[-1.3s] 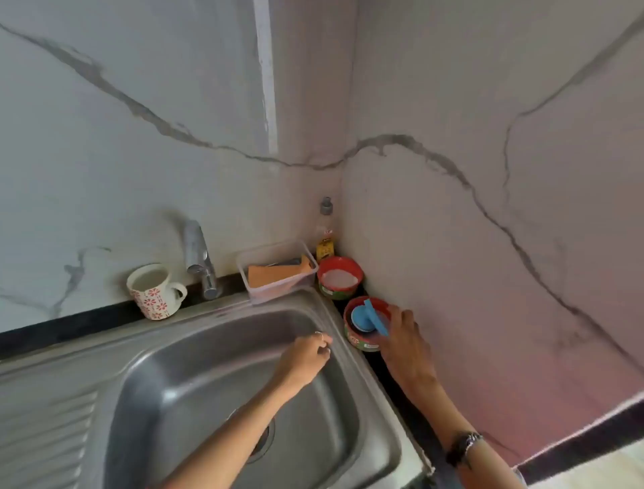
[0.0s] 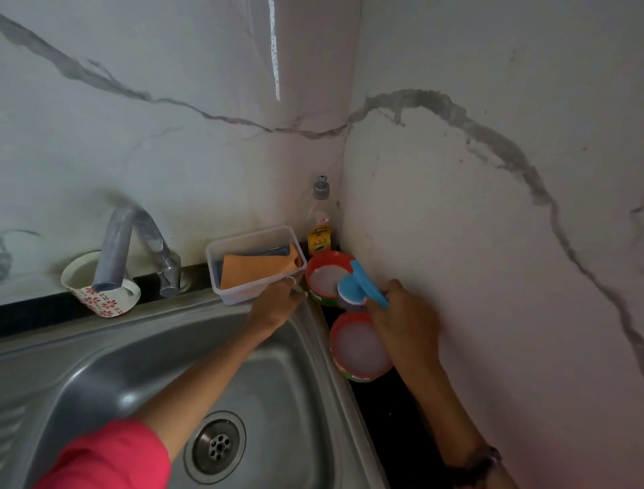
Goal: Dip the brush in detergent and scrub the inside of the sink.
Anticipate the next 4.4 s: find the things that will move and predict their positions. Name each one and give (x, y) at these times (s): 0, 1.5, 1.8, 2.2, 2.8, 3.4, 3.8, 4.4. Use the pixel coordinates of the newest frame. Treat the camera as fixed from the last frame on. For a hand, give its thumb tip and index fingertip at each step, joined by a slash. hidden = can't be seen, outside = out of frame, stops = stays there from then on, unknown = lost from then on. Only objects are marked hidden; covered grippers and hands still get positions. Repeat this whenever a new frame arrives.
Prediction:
blue scrub brush: (356, 286) (329, 257) (273, 291) (203, 366) (142, 413) (174, 382) (128, 409) (136, 408)
left hand: (304, 292)/(306, 280) (310, 311)/(303, 276) (228, 362)/(232, 333) (95, 422)/(107, 387) (70, 424)/(68, 379) (70, 419)/(63, 371) (69, 420)/(61, 371) (63, 421)/(62, 371)
right hand: (367, 292)/(378, 285) (338, 262)/(341, 249) (282, 302)/(278, 290) (212, 371)/(223, 374) (148, 422)/(170, 424) (170, 394)/(187, 399) (125, 424)/(140, 435) (131, 424)/(152, 425)

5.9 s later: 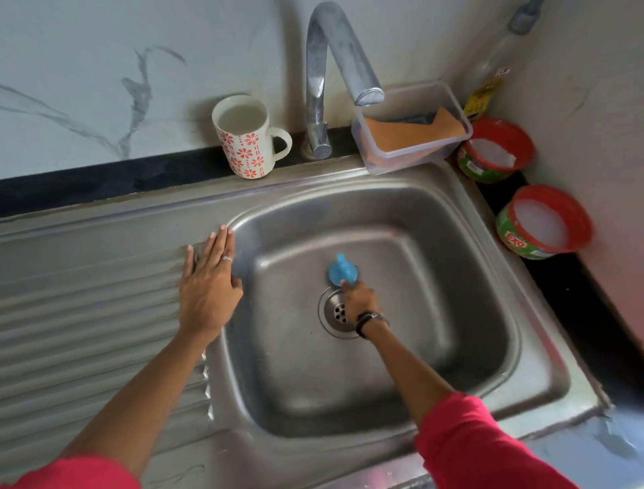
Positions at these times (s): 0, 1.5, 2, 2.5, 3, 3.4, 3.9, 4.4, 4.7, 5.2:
blue scrub brush: (343, 272) (275, 359) (306, 383) (313, 320) (305, 284) (316, 334) (291, 377) (327, 389) (386, 367) (354, 376)
left hand: (227, 280)/(226, 233) (225, 276)/(225, 227) (227, 275)/(225, 227) (224, 275)/(225, 226) (223, 272)/(224, 224) (224, 275)/(225, 226) (225, 278)/(225, 229) (316, 448)/(282, 434) (311, 453)/(288, 431) (305, 450)/(294, 426)
right hand: (340, 286)/(344, 290) (282, 361)/(291, 351) (310, 386)/(320, 381) (318, 324)/(330, 320) (312, 287)/(322, 286) (321, 337)/(332, 339) (301, 380)/(313, 374) (331, 384)/(344, 380) (388, 357)/(395, 356) (361, 371)/(368, 364)

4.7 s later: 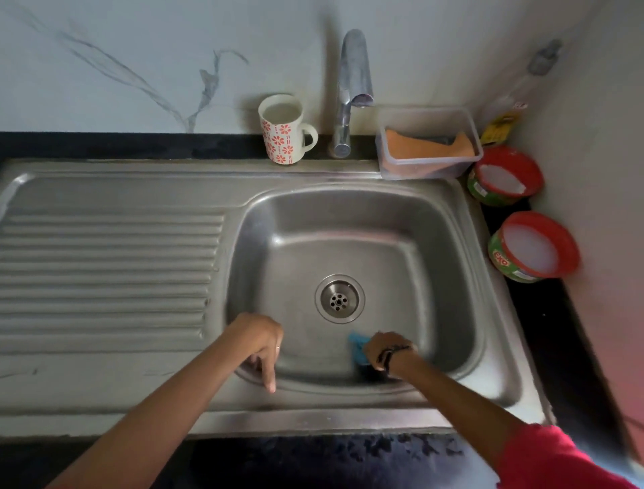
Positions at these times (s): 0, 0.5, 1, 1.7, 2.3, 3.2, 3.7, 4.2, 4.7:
blue scrub brush: (360, 350) (330, 350) (315, 342) (330, 333) (317, 325) (391, 336) (374, 297) (388, 257) (404, 250)
left hand: (273, 391)/(259, 368) (269, 389)/(265, 365) (271, 389)/(266, 368) (273, 389)/(269, 368) (275, 385)/(270, 366) (345, 391)/(339, 386) stops
right hand: (363, 340)/(372, 344) (336, 345)/(346, 345) (325, 341)/(330, 338) (340, 327)/(343, 323) (320, 324)/(330, 325) (390, 334)/(382, 320) (379, 298)/(386, 306) (390, 265)/(399, 266) (406, 257)/(413, 252)

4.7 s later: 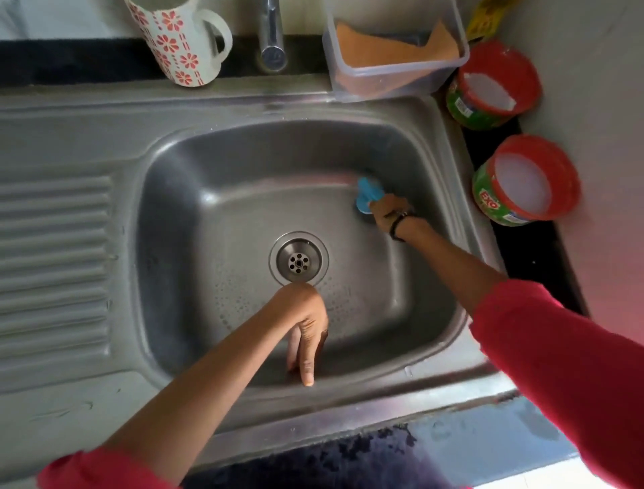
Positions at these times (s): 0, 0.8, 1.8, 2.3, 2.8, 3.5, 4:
blue scrub brush: (368, 197) (342, 260) (302, 263) (310, 267) (422, 153) (512, 72) (494, 61)
left hand: (312, 380)/(302, 366) (290, 380)/(295, 340) (244, 388)/(248, 356) (241, 380)/(251, 346) (321, 218)/(324, 215) (451, 94)/(448, 93) (443, 109)/(444, 97)
right hand: (371, 205)/(379, 198) (345, 268)/(357, 272) (308, 269)/(322, 270) (318, 267)/(321, 286) (423, 168)/(424, 197) (534, 58)/(541, 56) (514, 50)/(511, 54)

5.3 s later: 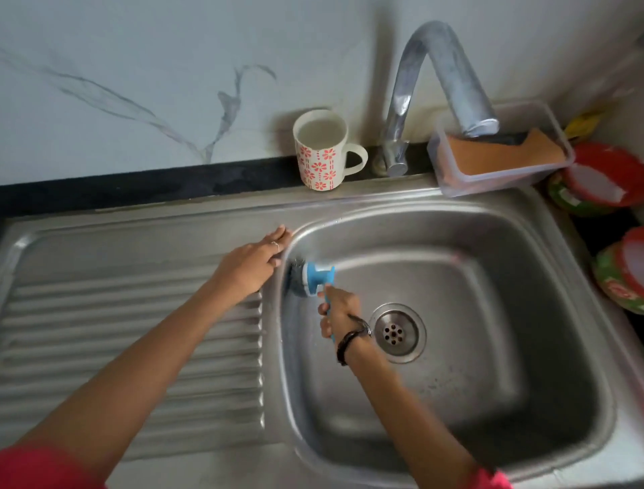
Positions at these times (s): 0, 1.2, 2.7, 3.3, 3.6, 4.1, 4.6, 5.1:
blue scrub brush: (314, 278) (319, 349) (314, 294) (318, 291) (335, 415) (339, 422) (386, 431) (414, 438)
left hand: (275, 255)/(292, 225) (278, 247)/(293, 223) (304, 408)/(271, 342) (317, 459)/(270, 343) (318, 462)/(273, 344) (317, 455)/(261, 352) (340, 464)/(278, 395) (397, 483)/(328, 418)
right hand: (329, 284)/(320, 296) (329, 350)/(336, 358) (329, 305)/(318, 318) (323, 296)/(326, 304) (347, 400)/(355, 413) (351, 408)/(354, 410) (399, 416)/(413, 431) (419, 414)/(427, 427)

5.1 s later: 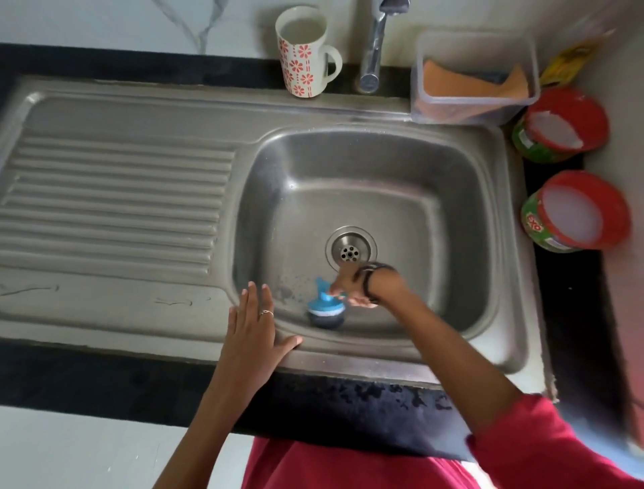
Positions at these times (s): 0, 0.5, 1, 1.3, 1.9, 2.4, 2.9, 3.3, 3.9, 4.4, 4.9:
blue scrub brush: (326, 305) (341, 308) (278, 242) (298, 300) (329, 307) (360, 308) (415, 310) (491, 217) (597, 100) (565, 111) (577, 120)
left hand: (302, 329)/(260, 276) (305, 329)/(258, 280) (301, 327)/(256, 281) (300, 328)/(256, 282) (300, 330)/(258, 285) (323, 328)/(329, 318) (349, 334)/(350, 334) (392, 286)/(391, 289) (500, 179)/(536, 119) (493, 166)/(538, 118) (470, 215)/(464, 169)
right hand: (335, 289)/(339, 299) (345, 289)/(350, 289) (287, 240)/(296, 240) (314, 290)/(324, 290) (338, 284)/(344, 284) (374, 290)/(378, 288) (426, 295)/(431, 289) (504, 221)/(511, 242) (611, 107)/(610, 111) (581, 111)/(586, 102) (591, 136)/(594, 125)

